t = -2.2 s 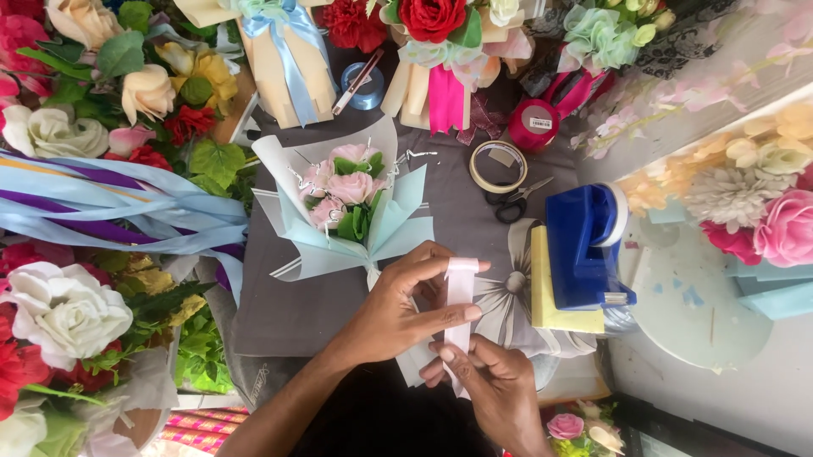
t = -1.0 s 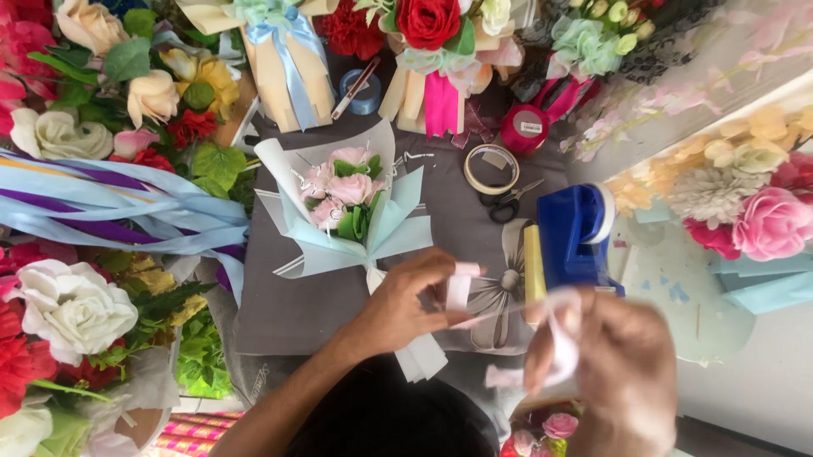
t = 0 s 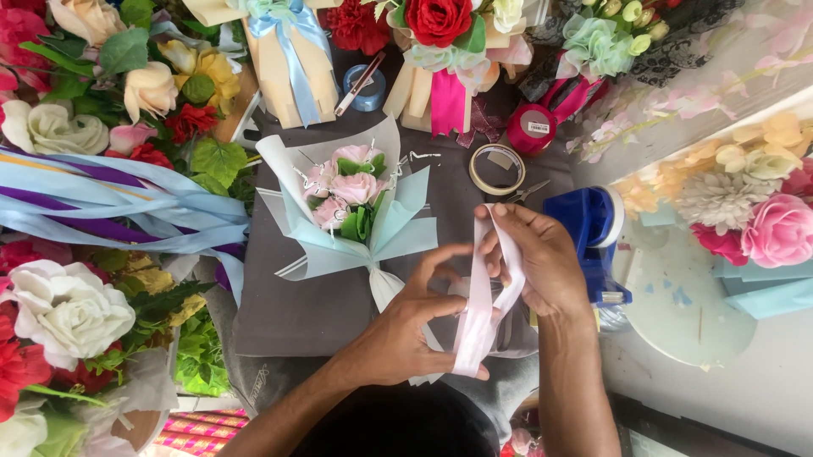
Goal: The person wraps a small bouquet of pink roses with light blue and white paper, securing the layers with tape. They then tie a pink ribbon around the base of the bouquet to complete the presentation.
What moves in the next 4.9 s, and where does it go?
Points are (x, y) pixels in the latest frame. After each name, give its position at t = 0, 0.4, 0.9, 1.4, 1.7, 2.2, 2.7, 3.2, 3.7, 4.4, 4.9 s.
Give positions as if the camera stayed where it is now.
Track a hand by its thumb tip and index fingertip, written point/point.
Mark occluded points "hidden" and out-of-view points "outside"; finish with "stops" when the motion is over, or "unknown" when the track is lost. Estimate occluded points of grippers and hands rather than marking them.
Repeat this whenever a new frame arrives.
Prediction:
pale pink satin ribbon: (479, 308) (472, 314) (475, 317) (481, 288) (494, 295) (531, 324) (500, 333) (497, 324) (503, 326) (501, 329) (510, 320)
left hand: (486, 382)/(495, 317) (486, 384)/(493, 308) (498, 357)/(506, 283) (506, 287)/(506, 220) (517, 278)/(516, 218) (517, 330)/(529, 284) (506, 340)/(513, 273) (517, 369)/(528, 294) (511, 383)/(523, 307) (510, 357)/(530, 297) (482, 328)/(500, 304)
right hand: (495, 207)/(477, 217) (491, 225)/(486, 251) (455, 319)/(454, 291) (476, 350)/(465, 355) (482, 400)/(468, 396) (633, 321)/(592, 314) (612, 341)/(576, 357) (489, 304)/(476, 298) (516, 287)/(514, 274) (497, 362)/(504, 283) (531, 338)/(517, 339)

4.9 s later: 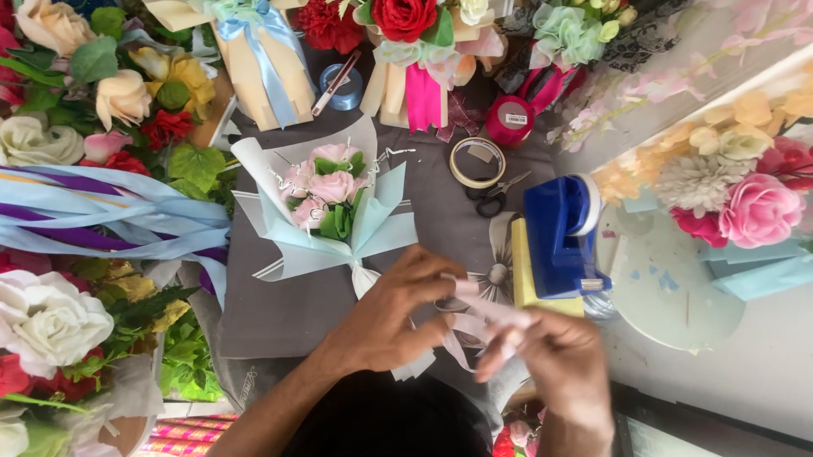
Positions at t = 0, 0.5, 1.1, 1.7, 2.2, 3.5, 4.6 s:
pale pink satin ribbon: (483, 311) (459, 319) (445, 300) (455, 297) (478, 327) (451, 319) (448, 292)
left hand: (453, 320)/(474, 296) (455, 301)/(470, 333) (461, 294)/(468, 248) (472, 287)/(474, 223) (472, 309)/(479, 247) (466, 355)/(468, 291) (467, 295)/(470, 230)
right hand: (504, 327)/(491, 329) (487, 314)/(482, 264) (436, 357)/(450, 358) (445, 371)/(446, 381) (508, 375)/(498, 373) (477, 267)/(470, 257) (435, 404)/(427, 398)

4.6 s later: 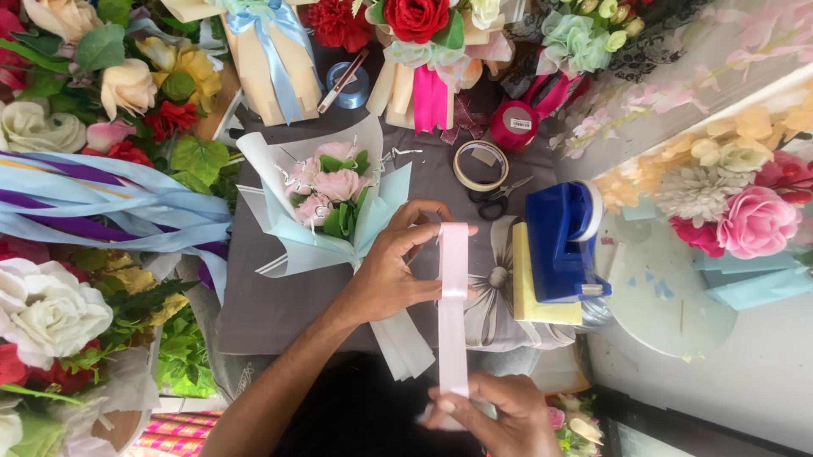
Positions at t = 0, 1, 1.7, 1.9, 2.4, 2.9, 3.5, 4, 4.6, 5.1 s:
pale pink satin ribbon: (453, 292) (482, 317) (458, 300) (456, 287) (454, 302) (459, 303) (460, 307) (461, 301) (462, 301) (456, 296)
left hand: (472, 295)/(477, 231) (488, 379)/(496, 311) (476, 331)/(477, 259) (477, 316)/(471, 249) (466, 298)/(465, 298) (478, 336)/(477, 275) (473, 344)/(481, 279) (474, 330)/(472, 271) (467, 319)/(465, 298) (455, 326)/(450, 308)
right hand: (438, 403)/(430, 396) (500, 235)/(491, 264) (478, 317)/(474, 314) (497, 337)/(500, 326) (417, 324)/(440, 300) (510, 302)/(500, 283) (451, 319)/(440, 289) (505, 318)/(509, 311) (467, 287)/(474, 269) (465, 306)/(463, 279)

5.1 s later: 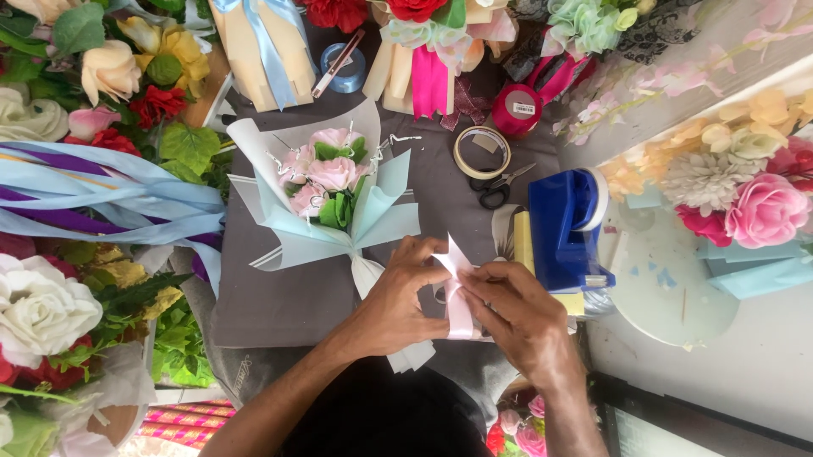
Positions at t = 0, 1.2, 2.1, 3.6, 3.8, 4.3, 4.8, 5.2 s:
left hand: (457, 320)/(451, 301) (468, 308)/(471, 263) (462, 295)/(464, 261) (458, 320)/(460, 274) (464, 335)/(468, 274) (455, 304)/(452, 281) (465, 337)/(467, 281) (459, 308)/(463, 266)
right hand: (467, 300)/(465, 272) (470, 288)/(467, 272) (490, 320)/(490, 319) (480, 315)/(476, 320) (473, 311)/(468, 317) (462, 313)/(455, 307) (461, 303)/(457, 306) (461, 306)/(456, 307)

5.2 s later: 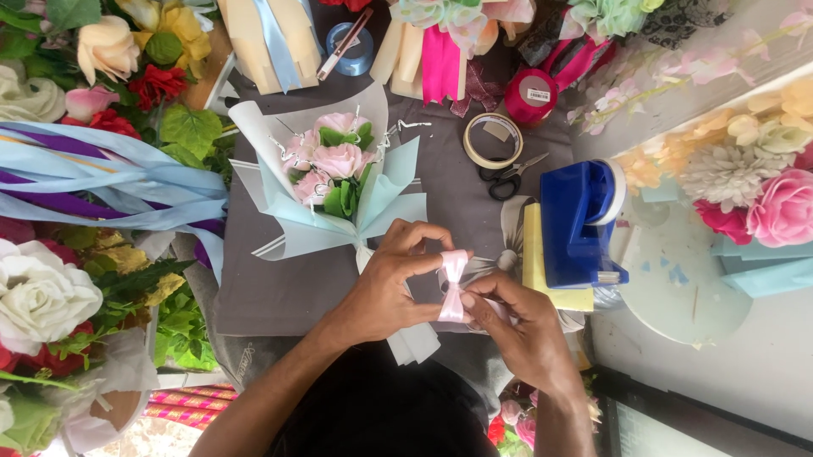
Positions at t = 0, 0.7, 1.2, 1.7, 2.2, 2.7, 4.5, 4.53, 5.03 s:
pale pink satin ribbon: (453, 287) (453, 292) (450, 291) (449, 292) (442, 287) (429, 280) (445, 265) stops
left hand: (466, 302)/(471, 259) (468, 324)/(470, 277) (462, 312)/(465, 276) (460, 312)/(464, 276) (448, 302)/(456, 274) (432, 294)/(425, 271) unknown
right hand: (468, 300)/(462, 301) (466, 295)/(464, 299) (472, 287)/(469, 277) (464, 279)/(466, 277) (455, 281)/(458, 273) (464, 279)/(469, 278) (450, 270)/(457, 245) (449, 272)/(453, 248) (460, 262)/(462, 243)

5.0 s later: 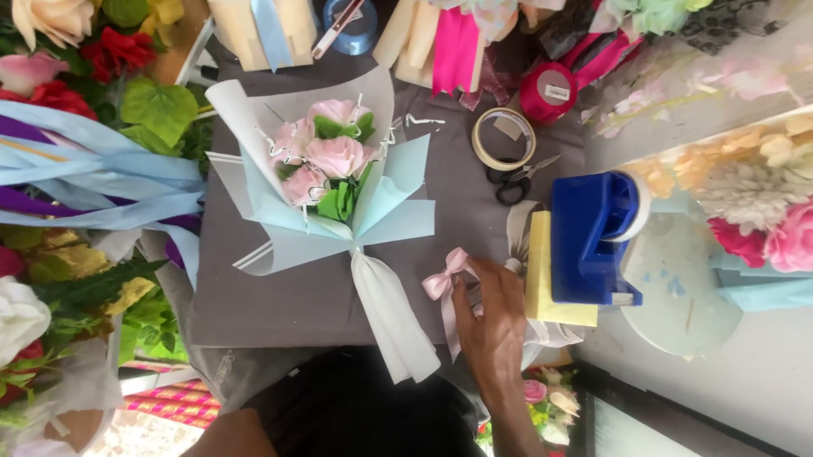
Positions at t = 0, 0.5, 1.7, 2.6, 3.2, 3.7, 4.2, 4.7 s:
pale pink satin ribbon: (448, 278) (448, 273) (453, 275) (462, 275) (462, 276) (464, 274) (465, 276) (470, 294)
right hand: (462, 280)/(466, 260) (476, 271)/(476, 264) (476, 300)/(477, 290) (468, 281)/(473, 270) (462, 293)/(469, 273) (467, 290)/(473, 279) (465, 291)/(464, 287) (485, 281)/(483, 279)

